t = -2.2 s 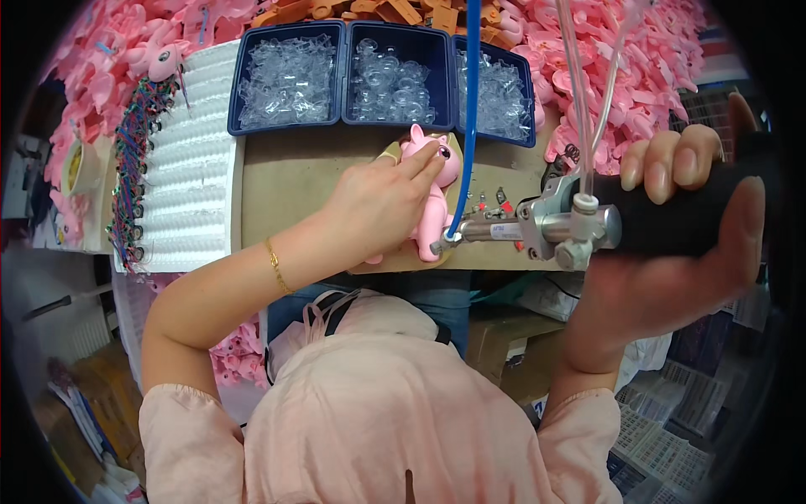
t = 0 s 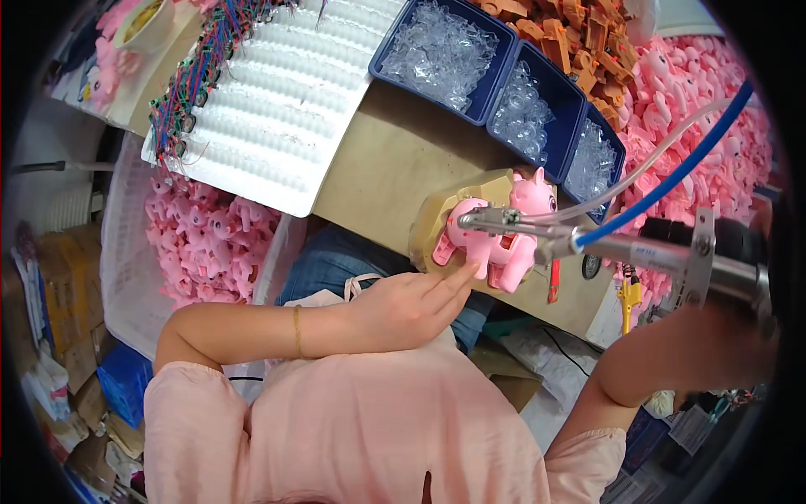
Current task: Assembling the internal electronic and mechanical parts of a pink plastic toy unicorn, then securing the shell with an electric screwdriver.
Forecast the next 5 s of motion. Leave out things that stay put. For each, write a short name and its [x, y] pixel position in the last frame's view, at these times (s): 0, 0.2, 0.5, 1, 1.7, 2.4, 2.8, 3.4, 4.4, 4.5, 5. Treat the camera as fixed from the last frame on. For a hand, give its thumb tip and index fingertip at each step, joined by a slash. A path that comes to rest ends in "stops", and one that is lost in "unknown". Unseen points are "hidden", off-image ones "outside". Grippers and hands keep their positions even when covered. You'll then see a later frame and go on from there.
black electric screwdriver: hidden [678, 256] [638, 263] [688, 167] [687, 138] [683, 107] stops
assembled pink toy unicorn: [501, 236] [494, 229] [492, 228] [512, 231] [502, 230] [494, 216] [519, 225] [486, 224] [445, 278] [472, 284] [435, 246]
left hand: [436, 306]/[461, 285] [435, 305]/[455, 282] [437, 304]/[453, 285] [472, 214]/[482, 193] [465, 251]/[484, 204] [454, 263]/[481, 224] [485, 264]/[515, 219] [471, 259]/[456, 215] [414, 303]/[426, 244] [412, 306]/[426, 250] [416, 304]/[440, 244]

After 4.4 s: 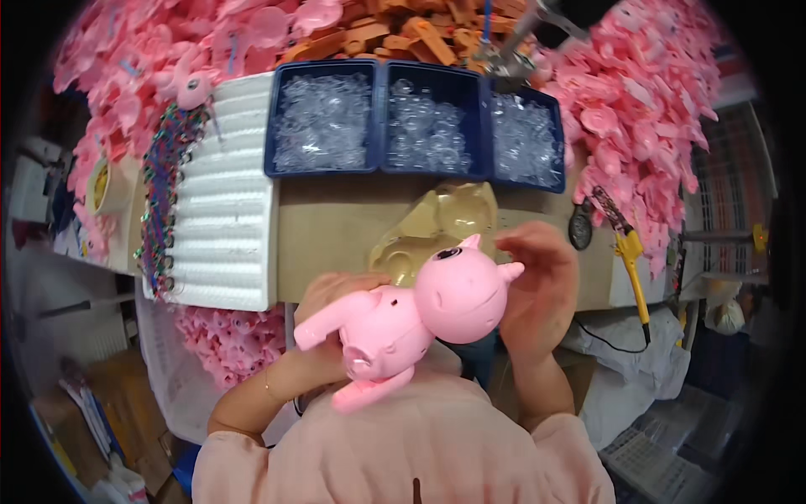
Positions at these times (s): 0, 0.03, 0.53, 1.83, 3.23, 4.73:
assembled pink toy unicorn: [409, 318] [415, 322] [386, 293] hidden hidden hidden
pink unicorn half shell: hidden hidden hidden hidden [432, 264] [447, 244]
orange gearbox mechanism: hidden hidden hidden hidden [330, 233] [430, 256]
left hand: [386, 348]/[380, 293] [388, 351]/[383, 298] [380, 351]/[396, 288] [413, 4]/outside [307, 231]/[333, 208] [425, 266]/[416, 235]
right hand: [516, 265]/[481, 240] [519, 287]/[475, 252] [469, 325]/[460, 211] [565, 90]/[567, 93] [470, 253]/[459, 249] [473, 269]/[479, 247]

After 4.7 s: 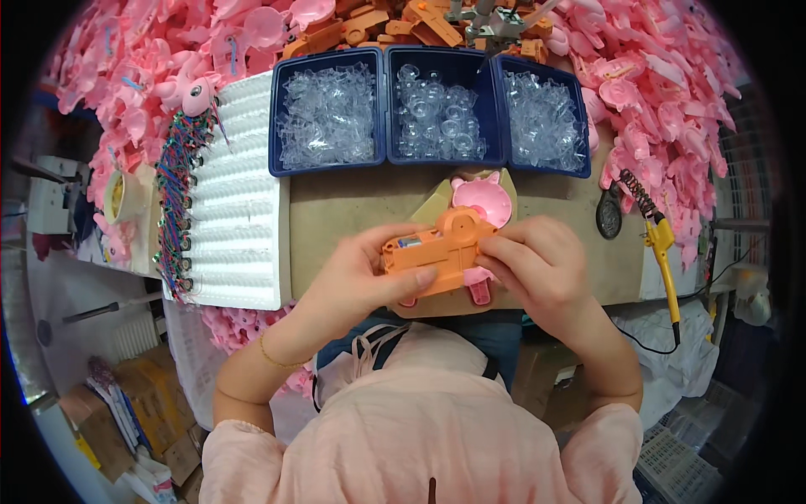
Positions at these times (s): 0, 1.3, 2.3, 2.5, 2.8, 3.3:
orange gearbox mechanism: [438, 255] [479, 252] [457, 251] [449, 256] [448, 251] hidden
colored wire harness with LEDs: hidden hidden [189, 125] [224, 182] [304, 257] [418, 268]
left hand: [431, 267]/[425, 231] [466, 278]/[460, 231] [169, 134]/[172, 118] [206, 188]/[210, 173] [275, 274]/[276, 248] [404, 288]/[404, 259]
right hand: [486, 267]/[489, 245] [509, 258]/[500, 221] [497, 273]/[489, 269] [468, 295]/[459, 288] [407, 329]/[402, 319] [431, 280]/[421, 250]

